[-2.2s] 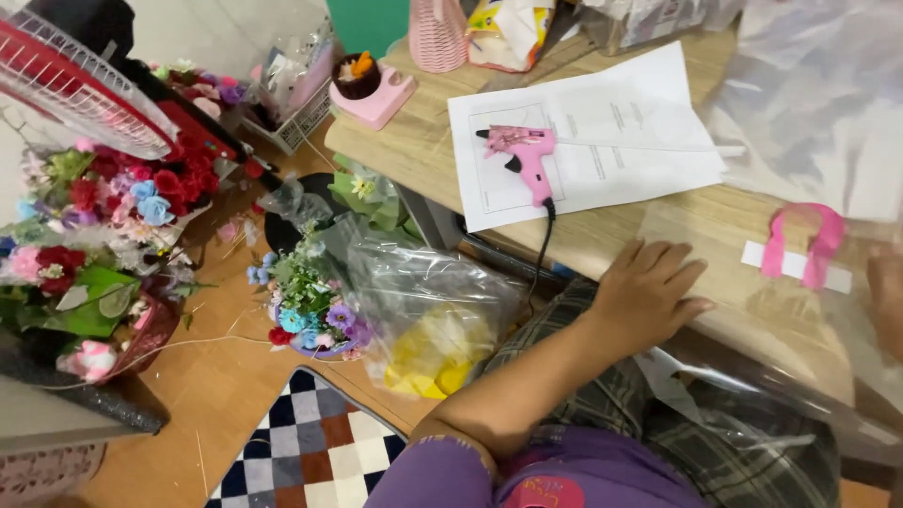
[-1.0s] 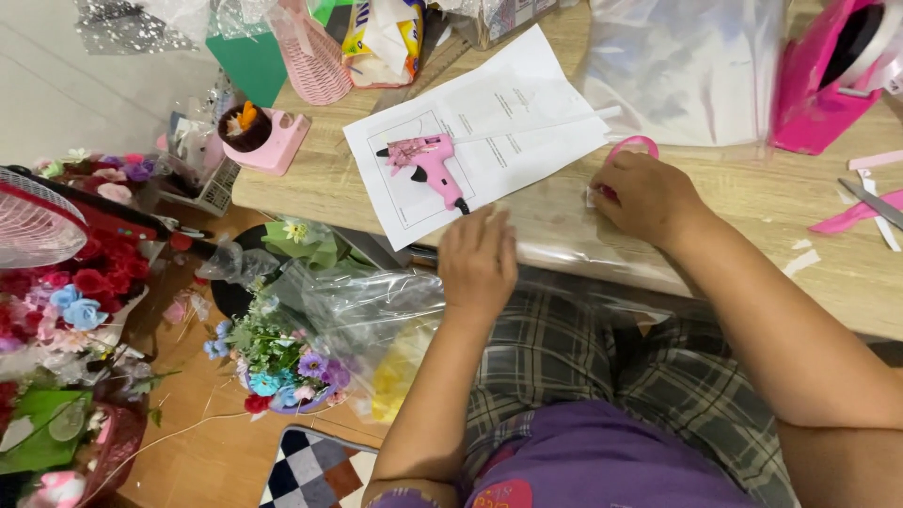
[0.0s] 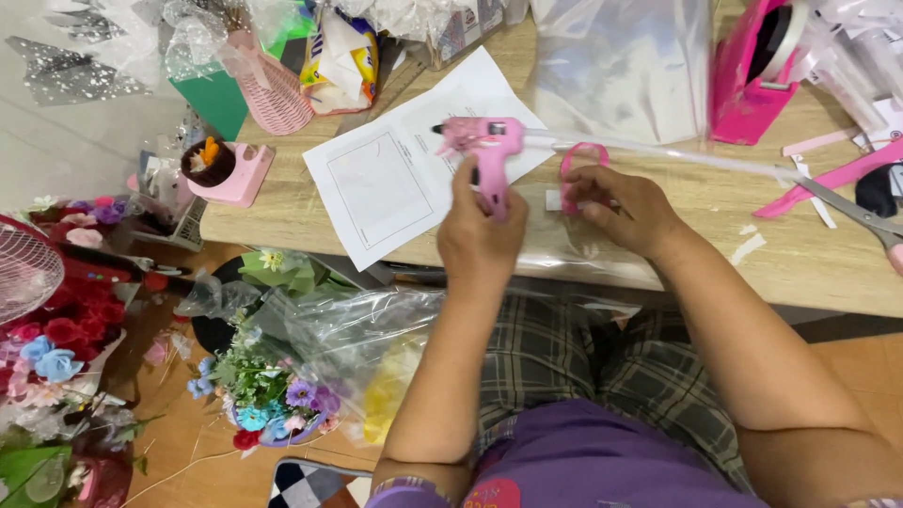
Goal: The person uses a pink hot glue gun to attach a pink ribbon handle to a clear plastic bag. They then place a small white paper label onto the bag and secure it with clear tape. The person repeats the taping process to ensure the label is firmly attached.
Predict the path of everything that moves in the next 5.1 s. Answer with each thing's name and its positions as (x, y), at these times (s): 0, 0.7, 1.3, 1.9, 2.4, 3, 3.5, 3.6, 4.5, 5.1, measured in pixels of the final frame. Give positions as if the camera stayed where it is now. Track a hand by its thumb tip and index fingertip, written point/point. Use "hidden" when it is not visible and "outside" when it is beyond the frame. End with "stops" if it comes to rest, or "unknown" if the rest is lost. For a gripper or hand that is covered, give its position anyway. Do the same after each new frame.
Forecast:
pink hot glue gun: (488, 144) (638, 125) (752, 184) (644, 193) (645, 198) (643, 195) (646, 204) (652, 204) (675, 201) (681, 205)
left hand: (510, 196)/(474, 161) (544, 221)/(534, 204) (578, 240)/(571, 214) (573, 243)/(560, 214) stops
right hand: (583, 211)/(567, 176) (636, 142)/(610, 146) (711, 224)/(702, 215) (615, 226)/(630, 198) (603, 237)/(621, 203) (617, 235)/(632, 198) (610, 240)/(629, 206) (610, 243)/(629, 211) (649, 234)/(641, 200) (656, 236)/(651, 208)

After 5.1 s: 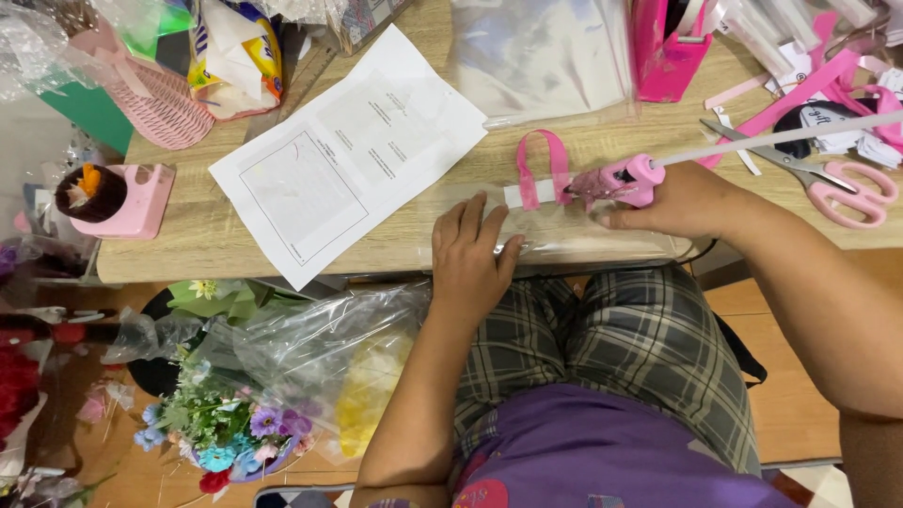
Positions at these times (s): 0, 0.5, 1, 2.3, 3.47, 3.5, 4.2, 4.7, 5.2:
pink hot glue gun: (622, 182) (620, 173) (621, 185) (587, 161) (637, 101) (635, 103) (596, 134) (281, 146) (289, 186)
left hand: (519, 237)/(503, 209) (520, 236)/(504, 209) (520, 236)/(504, 209) (524, 236)/(504, 210) (506, 218)/(497, 195) (509, 216)/(498, 196) (565, 216)/(553, 200) (323, 207)/(321, 216) (310, 218)/(301, 234)
right hand: (603, 220)/(594, 190) (599, 218)/(609, 203) (600, 230)/(585, 197) (555, 215)/(576, 182) (622, 148)/(602, 124) (616, 147)/(600, 134) (629, 171)/(576, 135) (667, 161)/(601, 106) (659, 141)/(606, 108)

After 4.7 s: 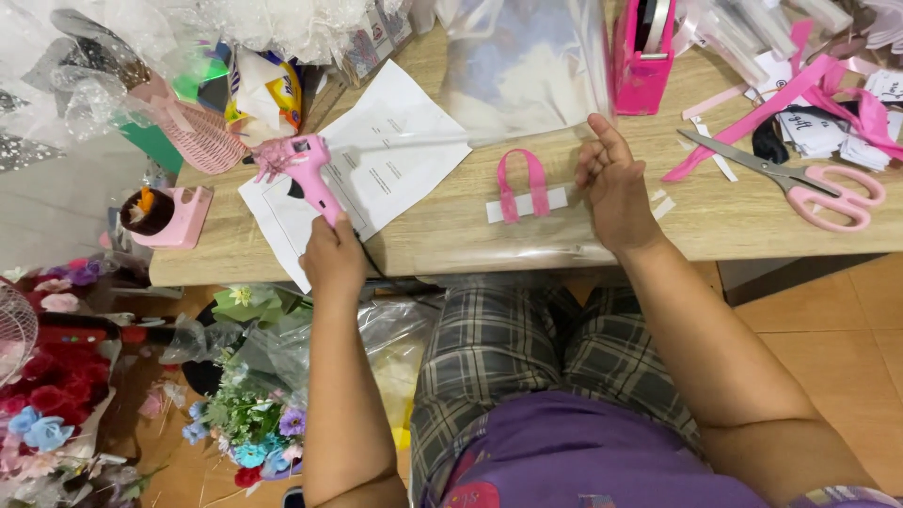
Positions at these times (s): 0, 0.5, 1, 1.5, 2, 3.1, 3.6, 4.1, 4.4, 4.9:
pink hot glue gun: (302, 164) (310, 198) (307, 213) stops
pink ribbon strip: (735, 130) (735, 130) (735, 130) (780, 117) (729, 154) (584, 183) (520, 196) (512, 186) (514, 187) (510, 174)
left hand: (341, 217)/(341, 226) (331, 227)/(324, 242) (498, 253)/(490, 219) (503, 253)/(491, 222) (504, 253)/(496, 222) (488, 255)/(487, 192) (493, 256)/(503, 211) (509, 255)/(527, 229) stops
right hand: (653, 166)/(596, 117) (648, 147)/(601, 118) (681, 137)/(639, 119) (698, 192)/(694, 180) (718, 160)/(708, 144) (579, 202)/(572, 201) (537, 214)/(529, 209) (535, 212)/(528, 200) (539, 212)/(529, 199) (536, 173)/(522, 167)

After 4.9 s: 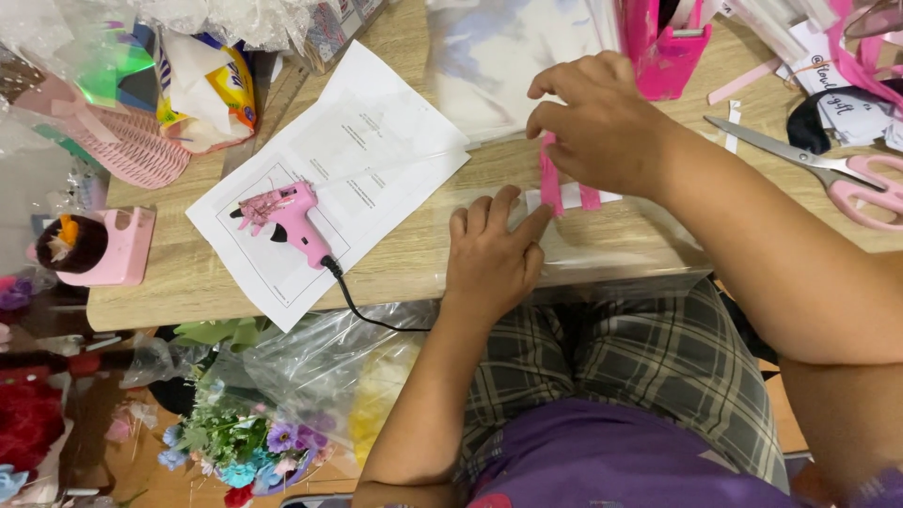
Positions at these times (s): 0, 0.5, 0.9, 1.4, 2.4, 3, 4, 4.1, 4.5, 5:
pink ribbon strip: (547, 147) (584, 112) (588, 110) (578, 111) (570, 118) (569, 120) (569, 117) (570, 116) (569, 121) (571, 123)
left hand: (528, 243)/(545, 209) (530, 234)/(544, 195) (531, 232)/(549, 197) (527, 236)/(549, 198) (528, 227)/(533, 185) stops
right hand: (552, 142)/(538, 136) (584, 191)/(558, 186) (588, 184)/(559, 173) (635, 118)/(639, 109) (593, 181)/(599, 163) (591, 182)/(595, 166) (583, 175)/(586, 154) (590, 179)/(594, 159) (590, 184)/(606, 169) (599, 186)/(599, 178)

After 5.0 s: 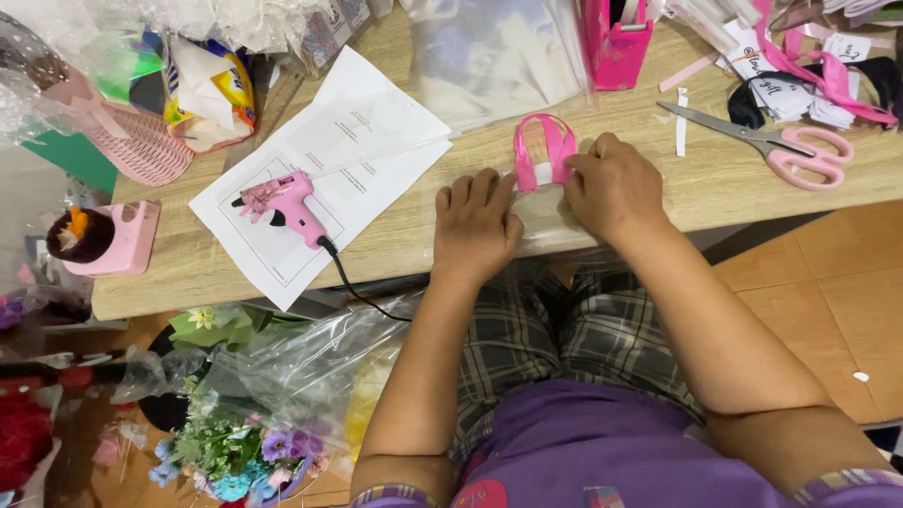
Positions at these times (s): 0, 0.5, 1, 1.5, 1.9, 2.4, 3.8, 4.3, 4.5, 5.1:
right hand: (573, 176)/(573, 170) (573, 179)/(572, 171) (569, 183)/(570, 174) (570, 163)/(581, 123) (569, 157)/(563, 127) (572, 152)/(571, 129) (571, 189)/(569, 184) (588, 179)/(575, 149) (578, 193)/(568, 157) (574, 193)/(561, 170)

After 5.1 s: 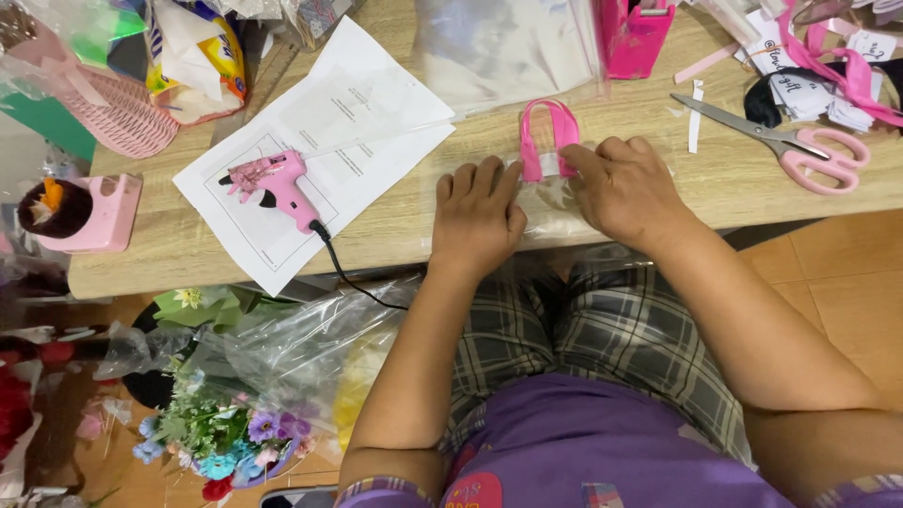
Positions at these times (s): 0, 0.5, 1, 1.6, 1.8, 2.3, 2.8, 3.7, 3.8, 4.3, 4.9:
clear plastic bag with white label: (553, 210) (553, 210) (553, 210) (553, 210) (553, 210) (553, 210) (553, 210) (566, 226) (569, 224) (569, 200) (568, 203)
pink ribbon strip: (546, 103) (543, 102) (543, 105) (545, 100) (546, 102) (546, 102) (546, 102) (521, 286) (522, 285) (550, 112) (555, 89)
left hand: (513, 204)/(517, 168) (512, 207)/(515, 171) (511, 208)/(515, 172) (512, 207)/(523, 174) (511, 207)/(523, 175) (509, 210)/(514, 163) (492, 206)/(484, 150) (486, 202)/(480, 208) (486, 202)/(482, 205) (496, 195)/(489, 146) (497, 192)/(490, 146)
right hand: (580, 184)/(568, 160) (588, 182)/(566, 159) (610, 176)/(589, 147) (589, 178)/(571, 163) (598, 181)/(578, 147) (770, 90)/(784, 66) (641, 172)/(641, 118) (650, 252)/(644, 256) (654, 247)/(646, 250) (711, 155)/(739, 123) (787, 112)/(795, 78)

